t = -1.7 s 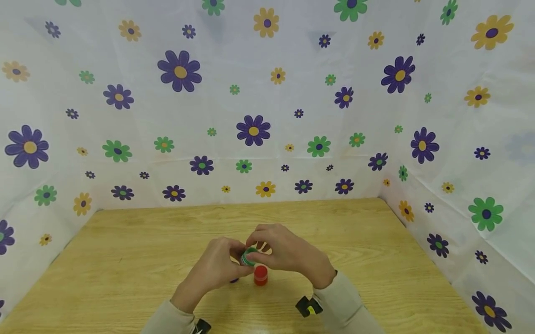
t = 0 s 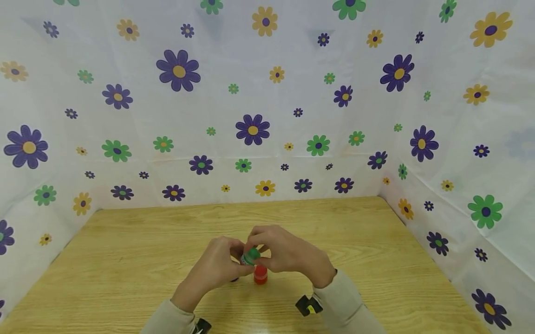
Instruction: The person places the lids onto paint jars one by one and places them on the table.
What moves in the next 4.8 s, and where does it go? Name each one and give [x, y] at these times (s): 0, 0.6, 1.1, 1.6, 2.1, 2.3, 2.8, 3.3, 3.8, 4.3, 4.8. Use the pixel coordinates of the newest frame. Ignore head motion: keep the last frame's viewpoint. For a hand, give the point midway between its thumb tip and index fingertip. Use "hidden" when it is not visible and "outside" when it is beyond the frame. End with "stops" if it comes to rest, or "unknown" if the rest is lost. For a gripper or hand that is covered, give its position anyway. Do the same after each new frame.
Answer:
green paint jar with lid: [251, 256] [250, 256] [250, 258] [249, 255] [249, 256] [249, 255] [250, 255] [248, 255] [249, 256] [250, 257] [256, 240]
left hand: [248, 257] [248, 257] [250, 257] [247, 255] [248, 256] [247, 255] [248, 256] [247, 255] [247, 257] [249, 254] [251, 240]
right hand: [243, 254] [241, 251] [240, 251] [242, 252] [242, 251] [240, 251] [241, 253] [241, 252] [241, 252] [243, 249] [258, 234]

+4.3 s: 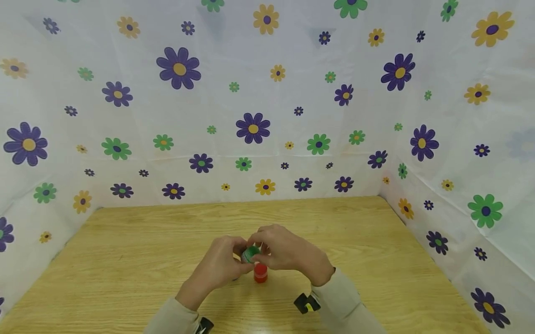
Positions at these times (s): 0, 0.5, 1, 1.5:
green paint jar with lid: [250, 255] [256, 239] [261, 239] [261, 243]
left hand: [249, 252] [251, 239] stops
right hand: [243, 247] [258, 233] stops

